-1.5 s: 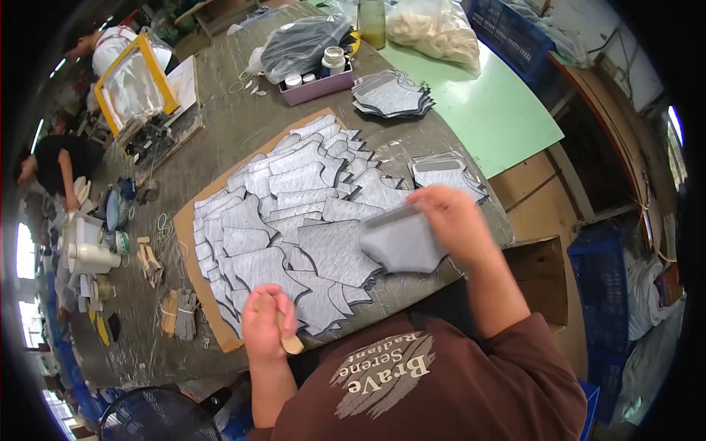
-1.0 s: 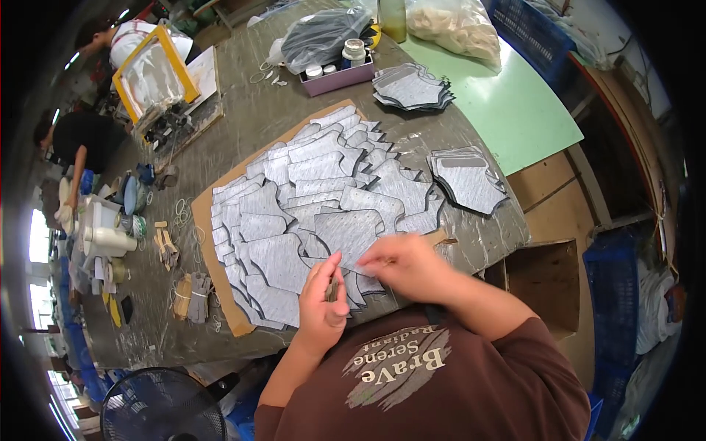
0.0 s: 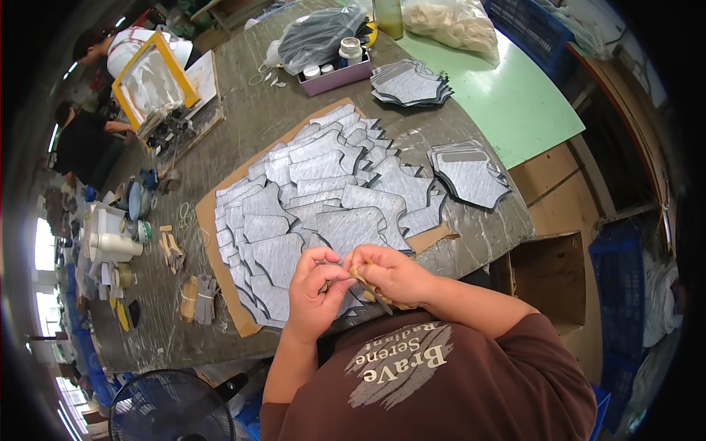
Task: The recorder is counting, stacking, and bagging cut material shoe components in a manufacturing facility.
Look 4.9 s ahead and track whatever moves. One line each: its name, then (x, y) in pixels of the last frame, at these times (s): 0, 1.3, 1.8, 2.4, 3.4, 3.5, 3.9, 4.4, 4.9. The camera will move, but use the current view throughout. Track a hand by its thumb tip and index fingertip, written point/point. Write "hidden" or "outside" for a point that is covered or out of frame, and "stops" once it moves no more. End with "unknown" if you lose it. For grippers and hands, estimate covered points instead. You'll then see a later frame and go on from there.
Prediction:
grey fabric shoe panel: (349, 229) (349, 229) (349, 229) (381, 273) (470, 186) stops
bundle of paper-backed strips: (325, 287) (317, 248) (318, 249) (311, 260) (328, 280) (343, 275) (347, 279) (340, 285) (326, 308)
grey adhesive strip: (373, 293) (369, 248) (367, 245) (360, 254) (460, 163) stops
tan backing paper scraps: (361, 276) hidden hidden hidden (441, 247) (396, 288) (369, 279) (372, 279) (501, 264)
left hand: (343, 277)/(343, 273) (337, 246)/(336, 247) (337, 244)/(335, 245) (339, 259)/(326, 257) (304, 289)/(318, 231) (347, 305)/(329, 228) (376, 312)/(335, 239) (338, 302)/(333, 241) (343, 291)/(336, 292)
right hand: (353, 270)/(357, 278) (387, 291)/(370, 275) (389, 289)/(374, 274) (391, 262)/(388, 256) (435, 209)/(424, 208) (374, 264)/(368, 257) (353, 288)/(354, 287) (355, 291)/(356, 297) (520, 246)/(521, 249)

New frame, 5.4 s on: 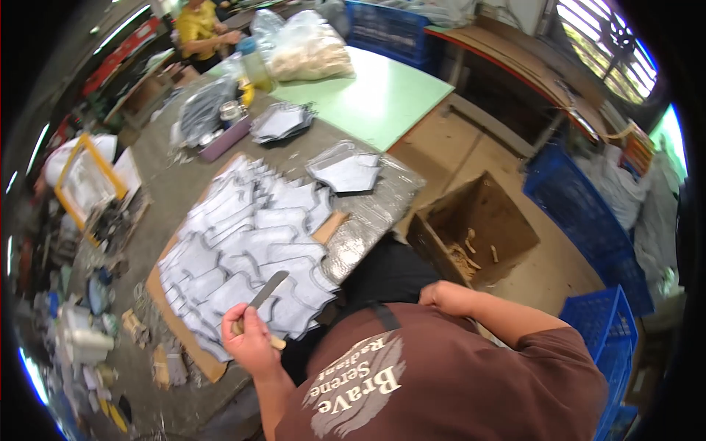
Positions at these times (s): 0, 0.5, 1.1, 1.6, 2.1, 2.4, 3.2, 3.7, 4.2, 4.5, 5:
grey fabric shoe panel: (234, 295) (234, 295) (234, 295) (240, 298) (268, 293) (267, 298) (277, 305) (277, 305) (272, 298) (303, 223) (332, 169)
bundle of paper-backed strips: (252, 333) (246, 367) (306, 342) (265, 362) (270, 365) (248, 350) (241, 324) (245, 321) (238, 331) (236, 346) (274, 342)
grey adhesive strip: (268, 289) (248, 324) (320, 292) (248, 334) (256, 331) (261, 308) (268, 295) (269, 291) (263, 296) (298, 213) (315, 157)
left hand: (248, 309)/(243, 308) (236, 344)/(235, 346) (298, 312)/(297, 313) (237, 344)/(238, 343) (244, 347)/(244, 342) (241, 330)/(235, 327) (251, 311)/(252, 312) (250, 310)/(247, 310) (243, 316)/(235, 309) (207, 334)/(210, 329) (253, 324)/(269, 315)
right hand: (429, 312)/(422, 311) (430, 313)/(406, 313) (420, 302)/(413, 300) (282, 295)/(282, 281) (310, 291)/(310, 278) (299, 303)/(284, 292) (301, 300)/(289, 293) (299, 299)/(287, 290) (276, 281)/(273, 274) (311, 196)/(309, 191) (353, 161)/(354, 156)

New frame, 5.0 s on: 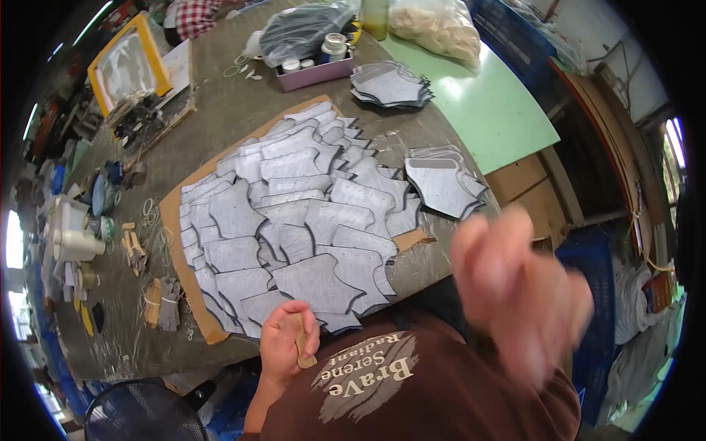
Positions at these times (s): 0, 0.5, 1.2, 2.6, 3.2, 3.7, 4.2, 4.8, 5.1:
grey fabric shoe panel: (316, 283) (316, 283) (316, 283) (316, 283) (316, 283) (316, 283) (316, 283) (323, 292) (330, 286)
bundle of paper-backed strips: (301, 343) (303, 341) (305, 306) hidden (251, 290) (266, 271) (270, 269) (279, 297) (254, 288)
grey adhesive strip: hidden hidden (314, 295) (347, 298) (297, 272) (310, 264) (310, 264) (317, 272) (319, 269)
left hand: (285, 317)/(304, 309) (302, 328)/(319, 300) (323, 312)/(310, 283) (319, 306)/(311, 299) (272, 287)/(268, 285) (283, 272)/(283, 273) (285, 270)/(285, 270) (288, 287)/(285, 284) (268, 276)/(268, 268)
right hand: (522, 264)/(527, 260) (413, 373)/(411, 367) (326, 301)/(326, 297) (341, 285)/(347, 288) (363, 267)/(368, 266) (345, 288)/(336, 275) (347, 286)/(338, 276) (342, 281)/(341, 254) (348, 269)/(356, 260)

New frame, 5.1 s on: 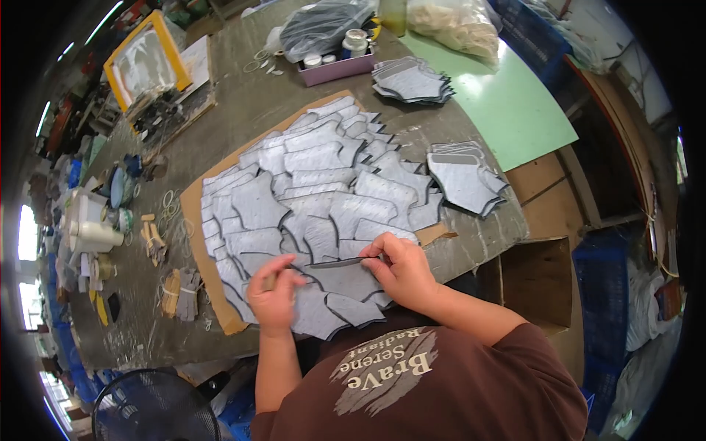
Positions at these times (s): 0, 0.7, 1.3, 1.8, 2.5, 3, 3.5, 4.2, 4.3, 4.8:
grey fabric shoe panel: (346, 280) (464, 186) stops
bundle of paper-backed strips: (270, 282) (303, 281) (337, 280) (341, 281) (316, 287) (299, 266) (325, 250) (330, 247) (336, 249) (328, 260)
grey adhesive strip: (335, 263) (457, 162) stops
grey adhesive strip: hidden hidden hidden hidden (393, 263) (351, 248) (370, 258) (371, 252) (371, 252) (367, 260)
left hand: (284, 271)/(284, 263) (315, 281)/(323, 253) (346, 290)/(331, 253) (348, 291)/(340, 255) (344, 286)/(340, 275) (328, 265)/(319, 265) (343, 258)/(339, 258) (343, 250)/(339, 250) (344, 250)/(339, 247) (349, 263)/(346, 246)
right hand: (365, 264)/(372, 254) (382, 253)/(379, 247) (346, 288)/(346, 286) (347, 288)/(348, 289) (385, 250)/(385, 255) (427, 237)/(432, 240) (398, 286)/(390, 276) (396, 286)/(389, 276) (395, 286)/(389, 276) (395, 264)/(392, 258)

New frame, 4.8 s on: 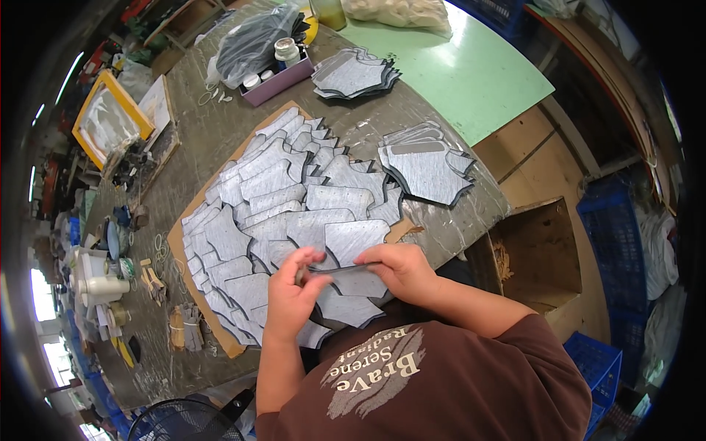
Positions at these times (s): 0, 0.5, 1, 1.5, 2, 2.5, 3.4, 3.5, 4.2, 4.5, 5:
grey fabric shoe panel: (355, 282) (428, 182) (402, 173) (413, 172) stops
grey fabric shoe panel: (354, 239) (354, 239) (354, 239) (354, 239) (354, 239) (354, 239) (354, 239) (354, 239) (350, 263) (342, 257) (338, 257)
bundle of paper-backed strips: (301, 275) (313, 275) (328, 276) (332, 282) (320, 282) (317, 262) (314, 231) (314, 231) (303, 258) hidden hidden
grey adhesive strip: (340, 268) (424, 156) (410, 156) (394, 157) stops
grey adhesive strip: hidden hidden hidden hidden (330, 274) (359, 286) (359, 231) (358, 231) (345, 241) (344, 231) (341, 232)
left hand: (322, 274)/(316, 258) (298, 267)/(295, 248) (352, 301)/(322, 239) (372, 312)/(319, 241) (325, 290)/(332, 247) (346, 282)/(339, 275) (334, 230)/(332, 232) (333, 230)/(330, 232) (323, 251)/(317, 251) (321, 248)/(318, 247) (314, 235)/(308, 237)
right hand: (370, 267)/(364, 262) (440, 166)/(444, 154) (398, 185)/(394, 172) (341, 283)/(338, 276) (333, 279)/(336, 286) (357, 263)/(359, 268) (386, 264)/(375, 251) (386, 263)/(375, 250) (371, 269)/(362, 249) (368, 276)/(351, 256) (368, 277)/(350, 256)

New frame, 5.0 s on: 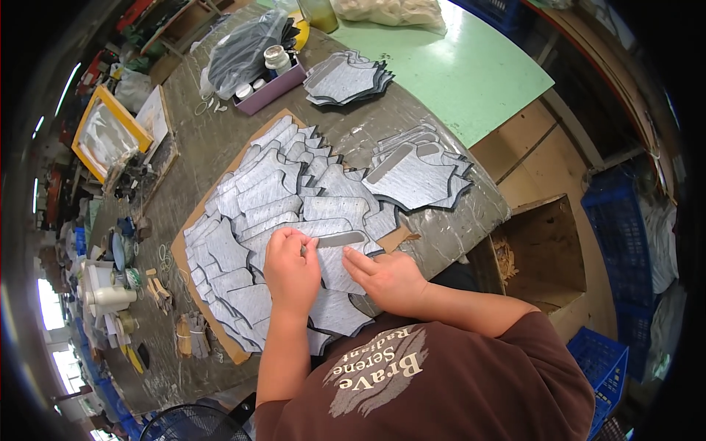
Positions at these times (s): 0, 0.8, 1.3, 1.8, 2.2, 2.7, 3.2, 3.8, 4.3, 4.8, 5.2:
grey fabric shoe panel: (338, 265) (351, 273) (353, 271) (358, 283) (376, 303) (419, 200) (429, 176) stops
bundle of paper-backed strips: hidden hidden (293, 263) (300, 290) (306, 311) (313, 338) (325, 307) (314, 313) (256, 321) (272, 243) (278, 228)
grey adhesive strip: (340, 239) (340, 251) (337, 248) (349, 270) (360, 290) (402, 179) (416, 152) stops
grey adhesive strip: hidden hidden hidden hidden hidden hidden hidden (323, 304) (297, 291) (319, 235) (325, 227)
tan backing paper scraps: hidden hidden hidden (398, 270) hidden hidden hidden (348, 311) (378, 264) hidden hidden
left hand: (312, 244)/(306, 246) (333, 260)/(325, 248) (318, 257)/(317, 247) (333, 300)/(334, 286) (342, 309)/(338, 304) (316, 290)/(328, 283) (325, 322)/(323, 276) (317, 308)/(315, 279) (286, 312)/(277, 311) (290, 240)/(290, 239) (297, 226)/(298, 227)
right hand: (368, 284)/(349, 263) (351, 254)/(351, 251) (357, 248)/(357, 247) (380, 310)/(374, 310) (380, 283)/(382, 279) (425, 172)/(428, 165) (350, 287)/(348, 281) (329, 296)/(327, 301) (365, 240)/(370, 240) (351, 259)/(339, 245) (353, 260)/(337, 246)

